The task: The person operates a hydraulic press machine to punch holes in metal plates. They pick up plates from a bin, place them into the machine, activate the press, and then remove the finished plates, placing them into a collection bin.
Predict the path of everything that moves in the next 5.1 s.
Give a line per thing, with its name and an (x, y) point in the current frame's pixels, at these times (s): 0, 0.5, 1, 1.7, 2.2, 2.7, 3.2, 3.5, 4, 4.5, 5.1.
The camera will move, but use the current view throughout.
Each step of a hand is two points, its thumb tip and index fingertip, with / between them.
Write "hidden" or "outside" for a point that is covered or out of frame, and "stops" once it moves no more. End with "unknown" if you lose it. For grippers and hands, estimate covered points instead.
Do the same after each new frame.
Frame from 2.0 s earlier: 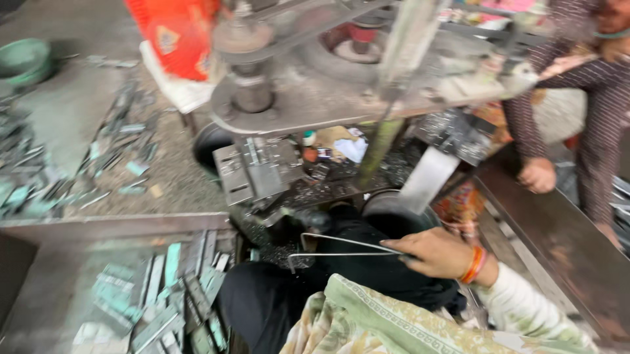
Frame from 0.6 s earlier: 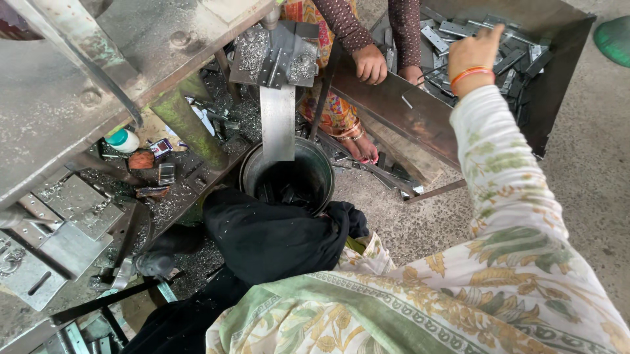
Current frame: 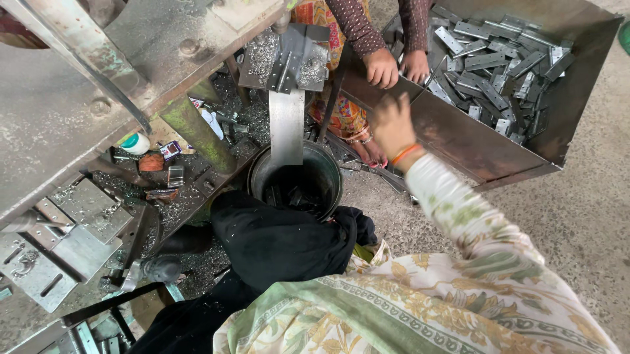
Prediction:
machine lever with black grip: (162, 268) (162, 268) (180, 260) (170, 248) (154, 251) (158, 253) (161, 252) (147, 253) (176, 251) (164, 256) (173, 255)
steel hinge: hidden hidden hidden hidden outside outside (69, 224) (70, 218) (65, 222) stops
right hand: (373, 128)/(375, 117) (261, 243)/(243, 235) (186, 274)/(163, 278) (172, 271)/(144, 273) (166, 271)/(139, 273) (173, 271)/(147, 273) (179, 269)/(150, 270) (163, 267)/(133, 262) (199, 271)/(171, 258) (179, 268)/(163, 254) (192, 265)/(175, 252)

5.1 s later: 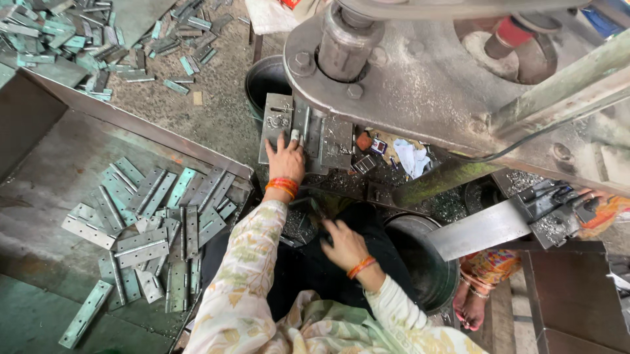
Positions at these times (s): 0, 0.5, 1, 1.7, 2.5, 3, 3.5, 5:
machine lever with black grip: (322, 222) (324, 239) (323, 240) (320, 222) (332, 234) (332, 234) (319, 218) (326, 241)
steel hinge: (306, 128) (308, 124) (308, 118) (304, 140) (303, 175) (308, 163) (305, 145) (312, 121)
left hand: (300, 156)/(300, 144) (305, 155)/(304, 143) (302, 140)/(300, 128) (301, 174)/(297, 164) (282, 178)/(279, 169) (281, 161)/(273, 137) (293, 178)/(300, 152) (305, 149)/(305, 135)
right hand: (324, 244)/(325, 222) (322, 257)/(323, 233) (322, 252)/(324, 229) (321, 241)/(324, 216) (323, 213)/(332, 185) (332, 180)/(332, 167) (320, 241)/(320, 215) (324, 257)/(325, 235)

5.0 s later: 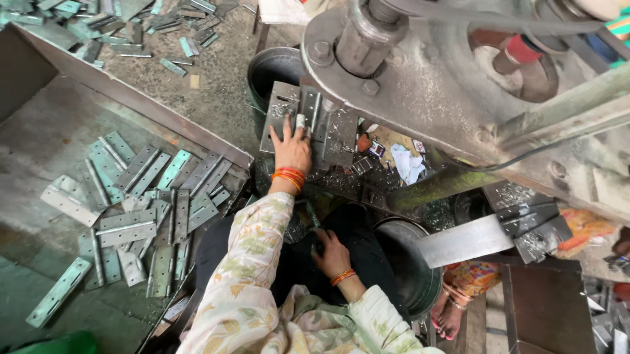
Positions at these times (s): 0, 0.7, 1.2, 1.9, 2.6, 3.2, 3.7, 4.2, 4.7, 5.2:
machine lever with black grip: (318, 236) (319, 238) (330, 223) (329, 226) (329, 228) (326, 229) (328, 232) (329, 229) (325, 236) (323, 225)
steel hinge: (127, 227) (127, 227) (127, 227) (127, 227) (131, 232) (131, 247) (230, 181) (319, 121) (318, 110) (316, 110)
left hand: (306, 141)/(307, 127) (311, 137)/(308, 123) (257, 174)/(247, 153) (176, 274)/(158, 256) (162, 248)/(145, 220) (160, 252)/(160, 237) (231, 188)/(243, 170) (306, 177)/(314, 159) (309, 161)/(320, 141) (303, 169)/(319, 146)
right hand: (313, 252)/(316, 230) (315, 251)/(319, 227) (328, 228)/(330, 207) (326, 229)/(327, 210) (326, 231)/(326, 212) (322, 235)/(323, 215) (323, 238)/(324, 218) (322, 237)/(325, 215) (318, 244)/(318, 225) (321, 232)/(324, 212)

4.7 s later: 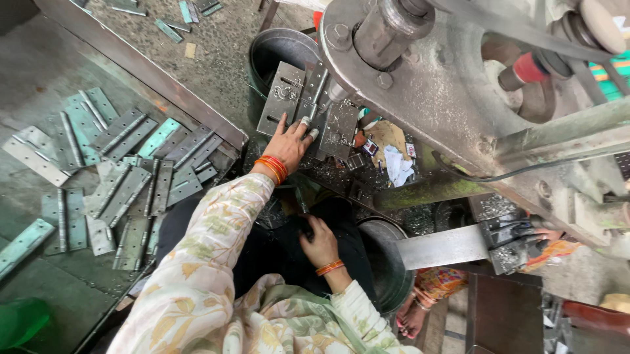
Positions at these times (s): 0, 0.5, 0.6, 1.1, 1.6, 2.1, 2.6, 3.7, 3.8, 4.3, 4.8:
machine lever with black grip: (307, 226) (307, 214) (307, 218) (306, 224) (301, 230) (309, 212) (302, 230) (306, 213) (305, 214) (304, 218) (315, 232)
steel hinge: (317, 96) (315, 96) (316, 95) (314, 95) (310, 108) (314, 102) (314, 105) (309, 101) (308, 112) (301, 137) (319, 152)
left hand: (300, 148)/(314, 130) (293, 156)/(313, 134) (292, 154)/(314, 133) (297, 148)/(295, 136) (301, 137)/(300, 126) (304, 128)/(305, 121) (301, 138)/(303, 124) (301, 131)/(301, 122) (298, 143)/(297, 135) (291, 164)/(291, 153) (293, 146)/(290, 136)
right hand: (299, 234)/(301, 214) (304, 222)/(309, 202) (301, 226)/(307, 208) (298, 235)/(304, 212) (294, 239)/(298, 218) (303, 218)/(309, 199) (296, 240)/(299, 219) (300, 223)/(306, 202) (299, 222)/(305, 201) (297, 225)/(304, 204) (332, 171)/(341, 158)

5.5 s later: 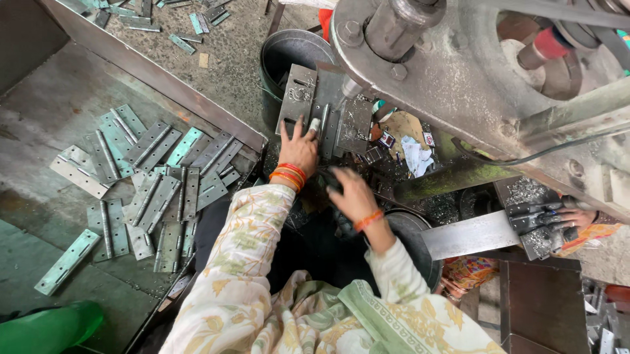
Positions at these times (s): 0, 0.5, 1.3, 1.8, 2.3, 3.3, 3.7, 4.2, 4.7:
machine lever with black grip: (340, 211) (328, 221) (334, 206) (330, 221) (327, 226) (345, 203) (343, 202) (342, 204) (338, 209)
steel hinge: (324, 123) (326, 120) (330, 104) (332, 99) (334, 88) hidden hidden hidden hidden
steel hinge: (159, 204) (159, 204) (159, 204) (159, 204) (159, 204) (168, 194) (168, 193) (168, 195) (269, 116)
left hand: (315, 158)/(316, 135) (316, 148)/(317, 133) (321, 128)/(320, 121) (324, 135)/(324, 122) (326, 122)/(323, 110) (173, 208)/(158, 193) (173, 212)/(162, 196) (182, 209)/(158, 187) (269, 135)/(258, 114)
right hand: (328, 189)/(331, 168) (325, 231)/(328, 208) (331, 216)/(335, 195) (326, 228)/(330, 209) (322, 235)/(324, 213) (337, 210)/(339, 193) (335, 209)/(337, 192) (334, 212)/(336, 195) (332, 216)/(334, 198)

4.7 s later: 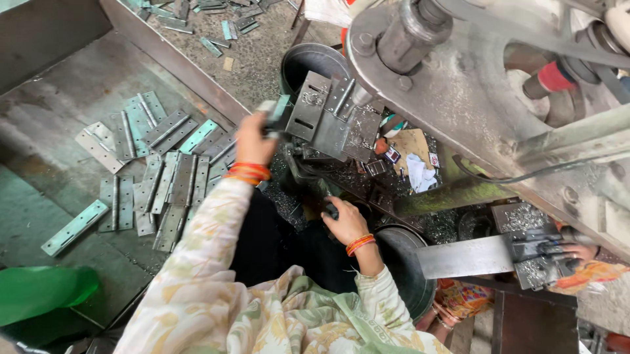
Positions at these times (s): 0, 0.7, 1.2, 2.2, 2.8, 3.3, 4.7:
machine lever with black grip: (331, 209) (330, 211) (321, 225) (331, 208) (327, 221) (321, 227) (339, 228)
steel hinge: (276, 113) (340, 104) (339, 96) (337, 111) (340, 109) (342, 99) (328, 145)
left hand: (273, 130)/(265, 110) (330, 153)/(334, 134) (322, 152)/(323, 141) (330, 128)/(327, 127) (327, 137)/(330, 124) (330, 123)/(332, 112) (312, 144)/(312, 133)
right hand: (324, 215)/(328, 198) (324, 219)/(330, 202) (316, 234)/(320, 214) (326, 213)/(331, 195) (319, 230)/(326, 209) (316, 234)/(321, 214) (343, 186)/(355, 165)

